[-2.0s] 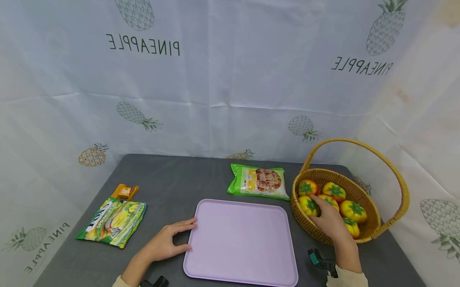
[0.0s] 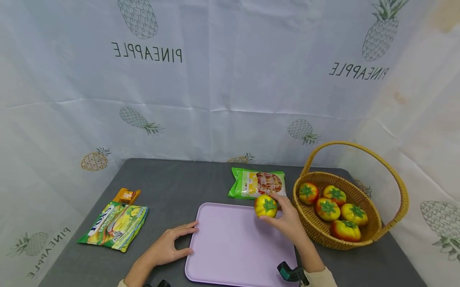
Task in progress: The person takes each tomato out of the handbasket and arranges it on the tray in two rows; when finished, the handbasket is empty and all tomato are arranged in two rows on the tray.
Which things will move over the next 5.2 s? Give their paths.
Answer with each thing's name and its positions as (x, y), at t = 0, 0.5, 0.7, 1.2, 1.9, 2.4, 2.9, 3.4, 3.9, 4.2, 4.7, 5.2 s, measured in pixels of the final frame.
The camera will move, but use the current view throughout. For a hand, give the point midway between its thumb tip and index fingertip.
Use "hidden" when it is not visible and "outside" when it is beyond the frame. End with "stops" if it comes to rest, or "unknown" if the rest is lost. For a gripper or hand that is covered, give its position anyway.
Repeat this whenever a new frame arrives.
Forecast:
yellow-red tomato: (266, 206) (233, 208) (225, 210) (221, 210) stops
right hand: (265, 207) (229, 210) (221, 211) (217, 209) (217, 209) (221, 207) (249, 202) (295, 196) (322, 197) (328, 200) (327, 204) (328, 208)

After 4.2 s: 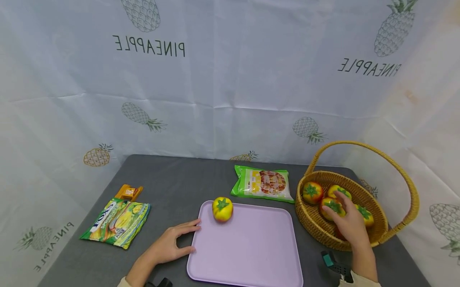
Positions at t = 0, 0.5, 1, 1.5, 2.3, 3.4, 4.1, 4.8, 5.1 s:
yellow-red tomato: (331, 209) (332, 209) (331, 209) (330, 208) (329, 200) (285, 194) (256, 205) (248, 209) (247, 209)
right hand: (333, 200) (332, 205) (333, 209) (334, 209) (332, 200) (284, 194) (254, 205) (245, 209) (245, 210)

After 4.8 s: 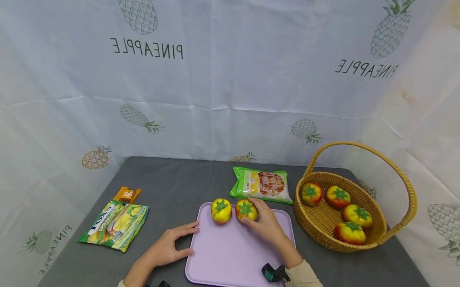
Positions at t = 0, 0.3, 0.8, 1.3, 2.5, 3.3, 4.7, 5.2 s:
right hand: (244, 211) (244, 211) (244, 212) (245, 210) (289, 195) (314, 189) stops

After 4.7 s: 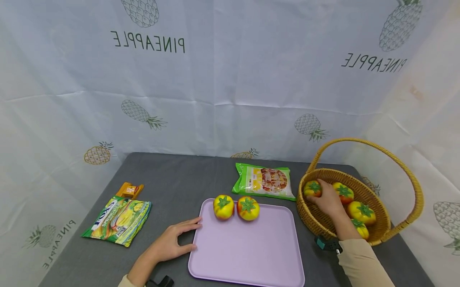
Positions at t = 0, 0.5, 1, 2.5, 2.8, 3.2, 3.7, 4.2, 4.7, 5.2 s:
yellow-red tomato: (313, 191) (316, 189) (318, 184) (279, 202) (275, 207) (273, 209) stops
right hand: (316, 190) (318, 188) (320, 181) (278, 203) (274, 207) (273, 210) (272, 212) (273, 212) (274, 211) (284, 208)

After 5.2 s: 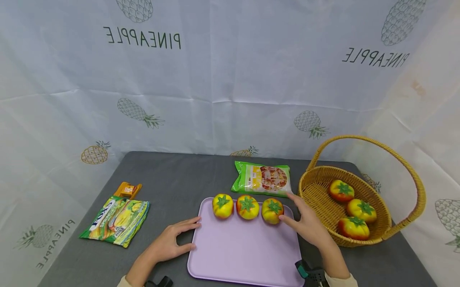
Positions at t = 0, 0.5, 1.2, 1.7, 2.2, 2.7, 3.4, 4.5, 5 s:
yellow-red tomato: (354, 228) (354, 228) (354, 228) (351, 228) (350, 227) (349, 227) (342, 220) (305, 212) (273, 222)
right hand: (284, 207) (314, 207) (346, 216) (350, 221) (352, 227) (350, 225) (342, 217) (303, 210) (270, 222)

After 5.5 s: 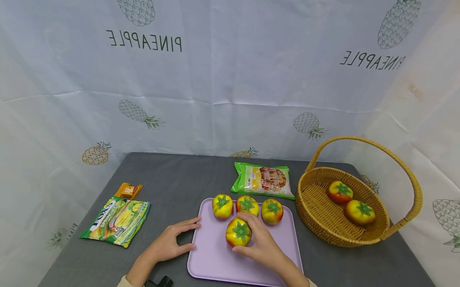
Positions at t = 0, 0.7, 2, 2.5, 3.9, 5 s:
yellow-red tomato: (239, 233) (218, 242) (216, 241) (216, 240) stops
right hand: (234, 235) (213, 245) (210, 242) (211, 241) (301, 199) (360, 199)

